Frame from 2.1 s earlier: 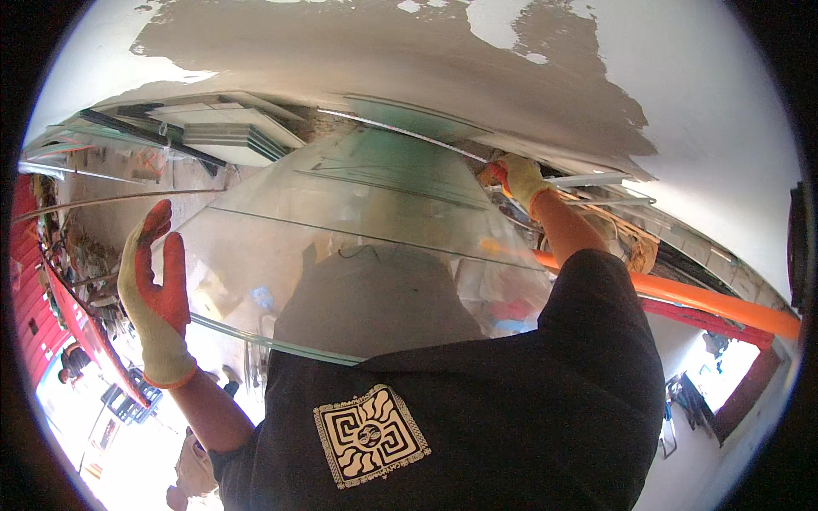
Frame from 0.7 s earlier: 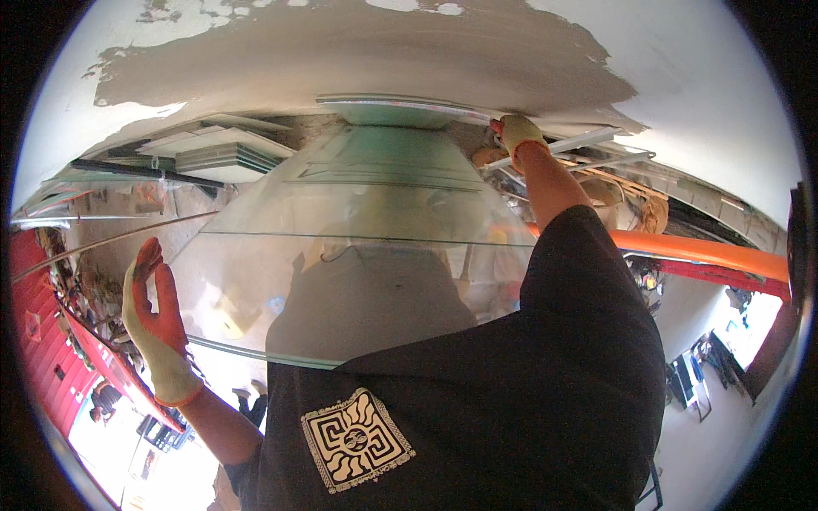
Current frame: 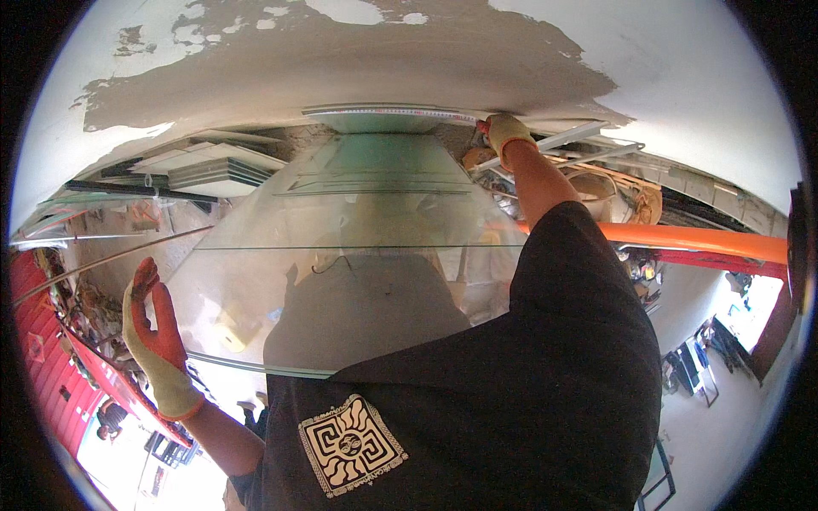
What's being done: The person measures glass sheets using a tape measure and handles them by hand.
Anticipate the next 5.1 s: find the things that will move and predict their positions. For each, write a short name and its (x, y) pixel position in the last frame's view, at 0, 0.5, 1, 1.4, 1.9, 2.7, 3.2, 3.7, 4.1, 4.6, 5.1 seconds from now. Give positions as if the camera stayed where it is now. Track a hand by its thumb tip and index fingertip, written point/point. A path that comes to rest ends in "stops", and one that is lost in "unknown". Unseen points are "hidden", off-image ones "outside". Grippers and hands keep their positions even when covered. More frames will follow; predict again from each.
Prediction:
yellow tape measure: (487, 133) (490, 133) (509, 155) (447, 188) (669, 226) (438, 145) (344, 115) (339, 102) stops
stack of large glass sheets: (345, 287) (346, 287) (356, 276) (338, 248) stops
left hand: (154, 287)/(146, 263) (155, 290)/(146, 265) (161, 287)/(150, 262) (176, 269)/(165, 224) (122, 195)/(124, 189) (156, 509)/(146, 501) (216, 450)/(205, 447) (267, 384)/(257, 374) (269, 389)/(255, 376) (264, 378)/(247, 369) (269, 383)/(259, 376)
right hand: (478, 123)/(491, 130) (480, 122)/(492, 127) (482, 146)/(487, 145) (407, 178)/(418, 183) (598, 168)/(602, 163) (416, 126)/(438, 118) (342, 113)/(353, 108) (338, 101)/(349, 95) (344, 96)/(353, 91) stops

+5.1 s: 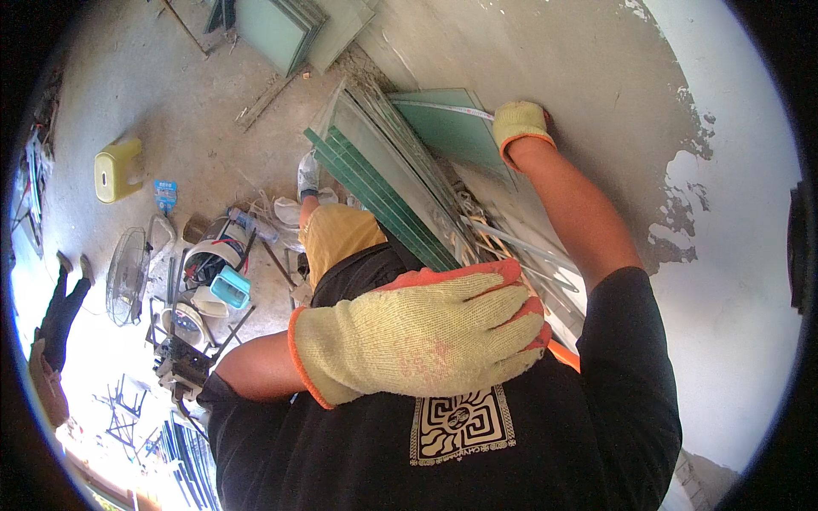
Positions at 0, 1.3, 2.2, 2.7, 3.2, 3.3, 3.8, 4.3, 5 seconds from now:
yellow tape measure: (501, 123) (499, 120) (520, 194) (479, 211) (493, 206) (493, 203) (483, 210) (486, 204) (462, 181)
small clear glass sheet: (451, 129) (451, 129) (451, 129) (451, 129) (451, 129) (451, 129) (444, 143) (446, 140) (427, 148)
left hand: (488, 353)/(521, 346) (520, 331)/(528, 314) (496, 317)/(502, 328) (455, 292)/(503, 282) (466, 295)/(500, 288) (470, 294)/(501, 289) (489, 295)/(512, 291) (487, 294)/(510, 291) (497, 291)/(521, 292)
right hand: (507, 129)/(511, 133) (501, 115)/(505, 119) (513, 184)/(523, 190) (483, 194)/(487, 203) (495, 191)/(507, 193) (495, 187)/(503, 193) (485, 193)/(493, 201) (495, 186)/(502, 197) (458, 171)/(466, 174)

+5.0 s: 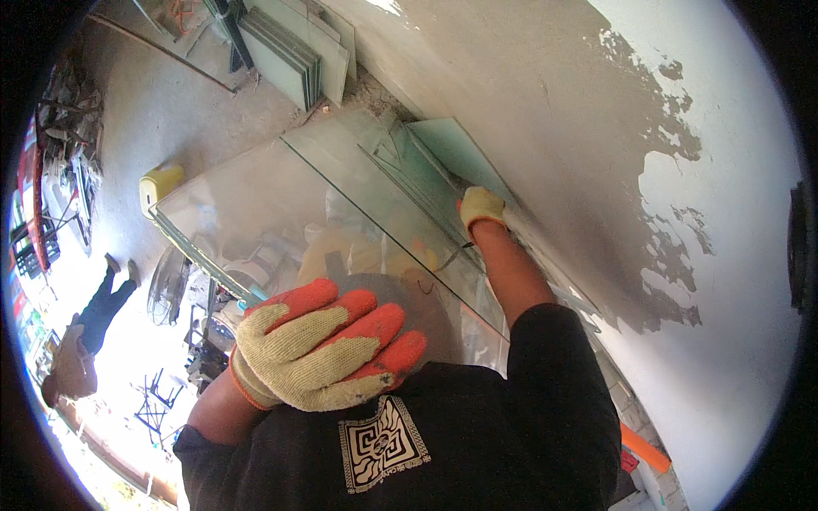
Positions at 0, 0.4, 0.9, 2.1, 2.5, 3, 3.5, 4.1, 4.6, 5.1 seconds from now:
yellow tape measure: (468, 212) (473, 219) (542, 239) hidden hidden (306, 421) (454, 400) (503, 385) (528, 367) (549, 327)
small clear glass sheet: (432, 179) (426, 182) (392, 196) (146, 260) (148, 237) (156, 237) (151, 216) (160, 206) (162, 196) (164, 203)
stack of large glass sheets: (332, 243) (332, 243) (332, 243) (332, 243) (332, 243) (332, 243) (400, 229) (443, 202) (467, 181) (494, 169)
left hand: (380, 348)/(392, 355) (389, 345)/(402, 353) (416, 361)/(443, 348) (87, 346)/(53, 353) (97, 293)/(98, 263) (109, 323)/(116, 306) (130, 297)/(136, 288) (140, 279)/(142, 274) stops
right hand: (462, 202)/(472, 204) (469, 207)/(474, 207) (500, 201)/(522, 204) (47, 202)/(45, 138) unknown

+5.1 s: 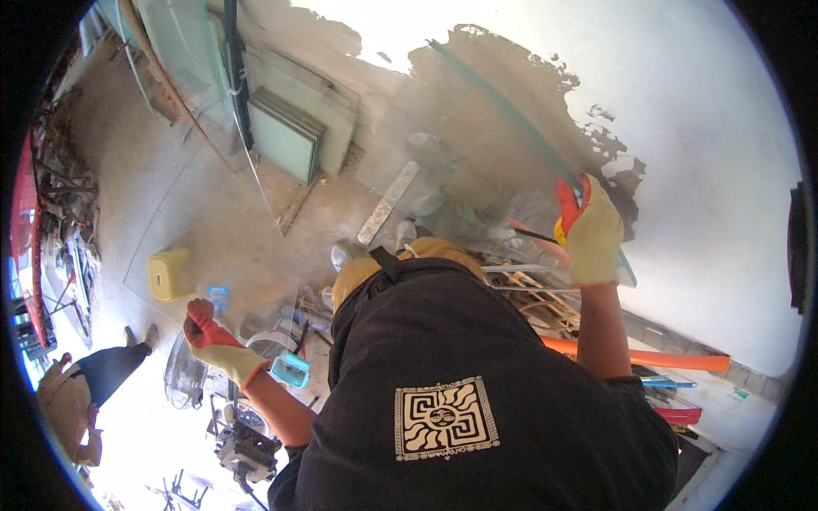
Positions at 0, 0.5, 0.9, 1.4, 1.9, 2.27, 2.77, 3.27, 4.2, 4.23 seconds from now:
yellow tape measure: (565, 230) (567, 212) (567, 208) (574, 209) (499, 200) (330, 161) (190, 147) (134, 147) hidden hidden
small clear glass sheet: (211, 243) (207, 255) (213, 260) (205, 293) (171, 285) (135, 306) (78, 305) (37, 288) hidden hidden
stack of large glass sheets: (486, 172) (493, 169) (496, 169) (494, 174) (474, 159) (474, 159) hidden hidden hidden hidden
left hand: (192, 306)/(197, 304) (192, 325)/(192, 318) (193, 331)/(195, 325) (186, 330)/(191, 328) (161, 342)/(167, 340) (131, 354)/(137, 355) (85, 350)/(90, 351) unknown
right hand: (565, 188)/(584, 179) (575, 167)/(592, 160) (576, 162)/(595, 158) (579, 162)/(599, 160) (464, 154)/(476, 166) (334, 204)/(342, 200) (221, 177)/(237, 166) (123, 155)/(134, 148) unknown

